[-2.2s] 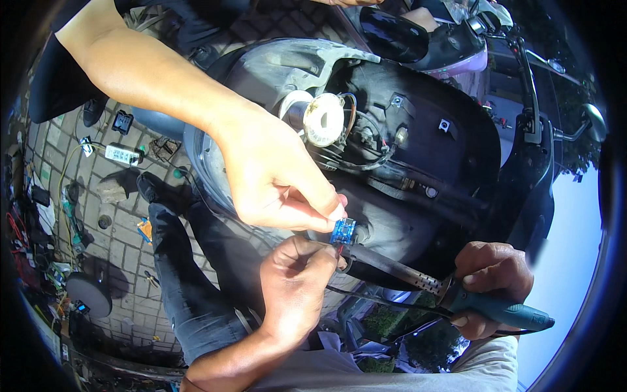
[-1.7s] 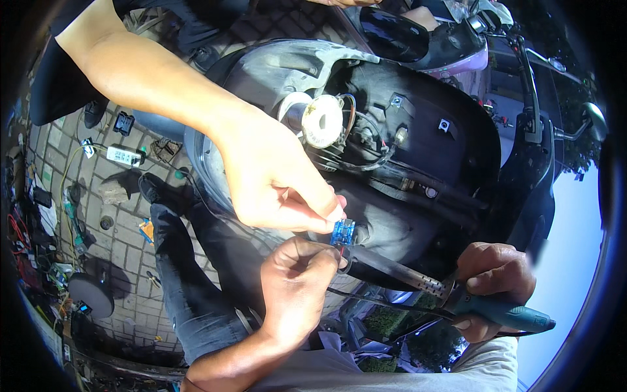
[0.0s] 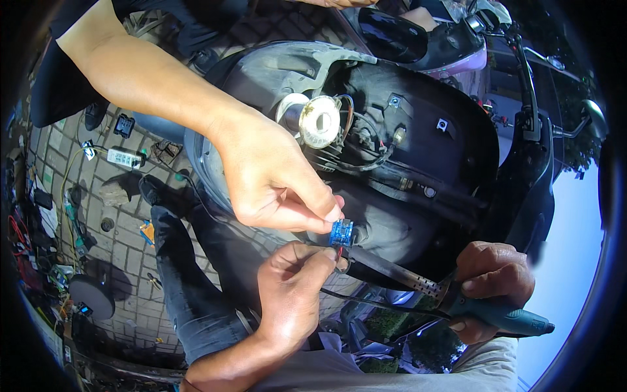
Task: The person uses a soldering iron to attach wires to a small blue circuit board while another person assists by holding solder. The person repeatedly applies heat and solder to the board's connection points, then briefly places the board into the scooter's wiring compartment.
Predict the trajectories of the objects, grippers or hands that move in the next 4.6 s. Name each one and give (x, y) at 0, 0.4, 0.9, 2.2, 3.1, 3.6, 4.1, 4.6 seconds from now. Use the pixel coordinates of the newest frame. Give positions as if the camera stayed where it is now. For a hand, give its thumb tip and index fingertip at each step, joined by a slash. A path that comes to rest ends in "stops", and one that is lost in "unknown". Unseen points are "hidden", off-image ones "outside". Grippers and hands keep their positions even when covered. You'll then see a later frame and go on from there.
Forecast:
teal-handled soldering iron: (451, 297) (452, 297) (468, 292) (478, 299) outside outside (434, 337) (448, 289)
small blue circuit board with wires: (341, 232) (341, 232) (341, 232) (341, 232) (341, 232) (341, 232) (341, 232) (354, 228)
left hand: (329, 252)/(335, 255) (329, 251)/(335, 254) (328, 252)/(334, 255) (134, 347)/(156, 354) (76, 230)/(76, 228) unknown
right hand: (450, 333)/(465, 289) (452, 330)/(469, 289) (471, 333)/(487, 283) (482, 335)/(490, 284) outside outside (426, 350)/(446, 331) (428, 333)/(464, 286)

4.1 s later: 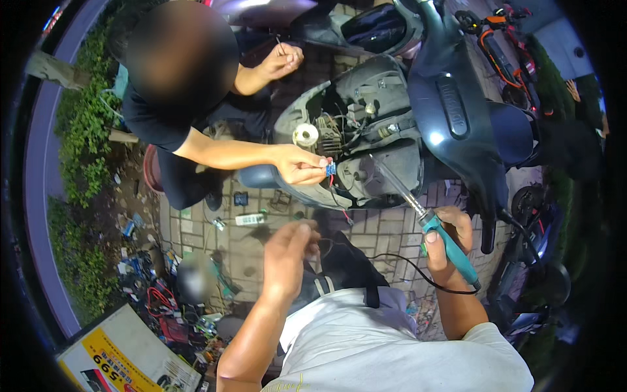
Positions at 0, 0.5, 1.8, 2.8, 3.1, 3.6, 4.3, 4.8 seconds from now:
teal-handled soldering iron: (429, 221) (417, 178) (421, 174) (421, 176) (421, 177) (420, 176) (402, 171) (405, 286)
left hand: (305, 228)/(313, 225) (334, 183)/(341, 178) (346, 203)/(349, 203) (342, 200)/(348, 197) (342, 200)/(348, 197) (342, 200)/(347, 196) (258, 297)/(258, 296) (243, 284)/(246, 285)
right hand: (428, 235)/(443, 215) (412, 215)/(431, 171) (413, 208)/(436, 168) (415, 209)/(433, 168) (415, 209)/(432, 168) (417, 211)/(432, 170) (398, 184)/(412, 161) (401, 302)/(417, 280)

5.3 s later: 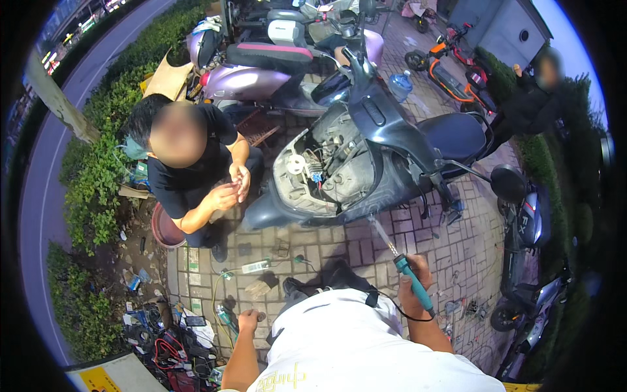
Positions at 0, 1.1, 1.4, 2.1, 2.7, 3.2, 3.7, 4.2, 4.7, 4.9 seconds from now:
teal-handled soldering iron: (401, 262) (421, 247) (395, 235) (383, 222) (373, 196) (361, 184) (386, 193) (410, 212) (414, 208) (418, 208)
left hand: (256, 311)/(257, 314) (280, 320)/(279, 322) (280, 237)/(283, 240) (313, 245)/(313, 247) (314, 195)/(318, 193) (322, 193)/(323, 193) (321, 201)/(322, 199) (306, 191)/(309, 179) (310, 188)/(314, 181) (310, 188)/(313, 177)
right hand: (403, 278)/(410, 256) (420, 260)/(427, 240) (394, 251)/(403, 228) (384, 234)/(392, 216) (375, 204)/(376, 188) (365, 193)/(365, 175) (387, 197)/(390, 187) (413, 218)/(415, 206) (418, 214)/(421, 203) (420, 213)/(423, 202)

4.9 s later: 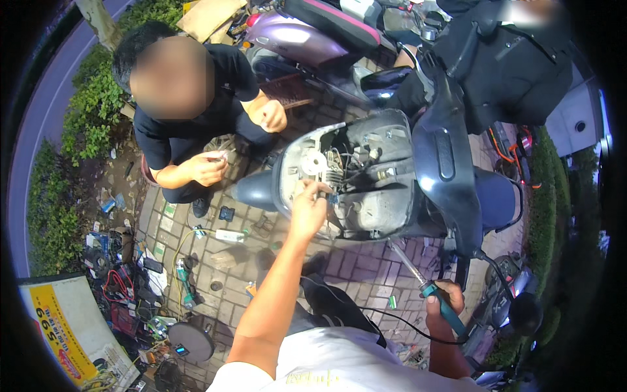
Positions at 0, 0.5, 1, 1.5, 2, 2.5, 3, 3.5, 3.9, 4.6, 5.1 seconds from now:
teal-handled soldering iron: (429, 289) (410, 292) (406, 292) (405, 280) (416, 279) (407, 253) (405, 243) (411, 248) (410, 249) (392, 242) (384, 232)
small blue circuit board with wires: (333, 199) (332, 196) (332, 196) (332, 196) (332, 197) (317, 195) (316, 196) (316, 195) (318, 196) (326, 202) (329, 203)
left hand: (319, 202)/(328, 190) (319, 233)/(323, 214) (265, 280)/(264, 276) (281, 262)/(269, 267) (328, 208)/(328, 208) (317, 205)/(318, 205) (318, 203)/(319, 203) (317, 203)/(319, 206) (318, 205)/(319, 207) (325, 212)/(325, 217) (327, 213)/(327, 219)
right hand: (429, 297)/(438, 285) (411, 301)/(417, 290) (411, 301)/(412, 291) (411, 287)/(412, 278) (417, 290)/(425, 275) (408, 264)/(415, 248) (408, 252)/(411, 238) (412, 257)/(417, 242) (412, 259)/(418, 242) (392, 251)/(400, 236) (387, 238)/(393, 228)

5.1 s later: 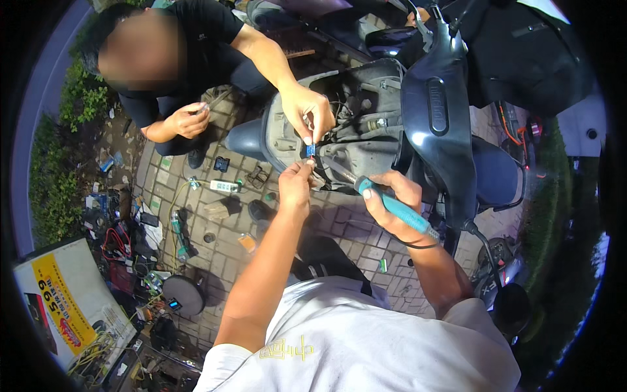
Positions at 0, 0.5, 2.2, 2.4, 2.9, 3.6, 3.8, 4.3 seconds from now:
teal-handled soldering iron: (364, 185) (359, 161) (402, 246) (394, 239) (382, 245) (398, 250) (396, 246) (393, 249)
left hand: (311, 161)/(311, 167) (314, 162)/(315, 166) (281, 228)/(280, 223) (274, 238)/(272, 233) (276, 236)/(275, 233) (291, 211)/(291, 213) (287, 200)/(291, 202) (299, 168)/(304, 167)
right hand: (367, 192)/(376, 182) (358, 158)/(369, 157) (407, 259)/(409, 233) (400, 252)/(400, 226) (383, 260)/(390, 235) (403, 264)/(405, 238) (405, 268)/(404, 231) (387, 265)/(400, 238)

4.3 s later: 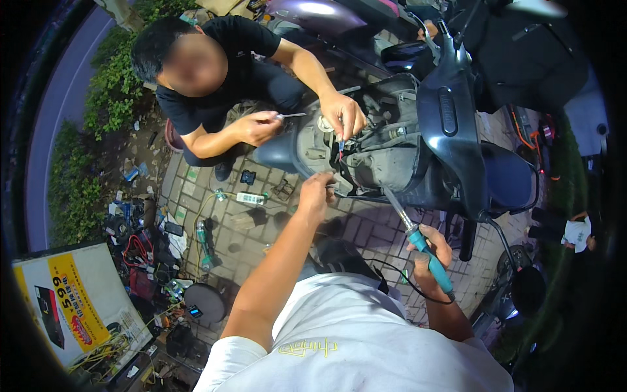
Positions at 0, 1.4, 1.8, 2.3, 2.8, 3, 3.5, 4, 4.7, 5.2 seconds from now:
teal-handled soldering iron: (416, 238) (416, 218) (411, 206) (406, 195) (408, 194) (408, 194) (407, 216) (416, 217) (416, 222) (405, 175)
small blue circuit board with wires: (341, 146) (346, 154) (352, 154) (337, 163) (337, 155) (335, 155) (338, 156) (342, 153) (344, 151) (347, 156)
left hand: (329, 174)/(334, 174) (344, 166)/(346, 166) (351, 168)/(352, 164) (339, 168)/(338, 161) (336, 160)/(334, 156) (335, 160)/(334, 157) (345, 181)/(341, 174) (345, 159)/(344, 156) (342, 157)/(343, 157) (351, 167)/(355, 169)
right hand: (412, 252)/(422, 228) (406, 232)/(420, 215) (400, 219)/(414, 200) (396, 212)/(412, 187) (400, 212)/(416, 188) (400, 213)/(415, 188) (399, 230)/(411, 208) (409, 228)/(421, 211) (407, 235)/(421, 213) (404, 178)/(409, 167)

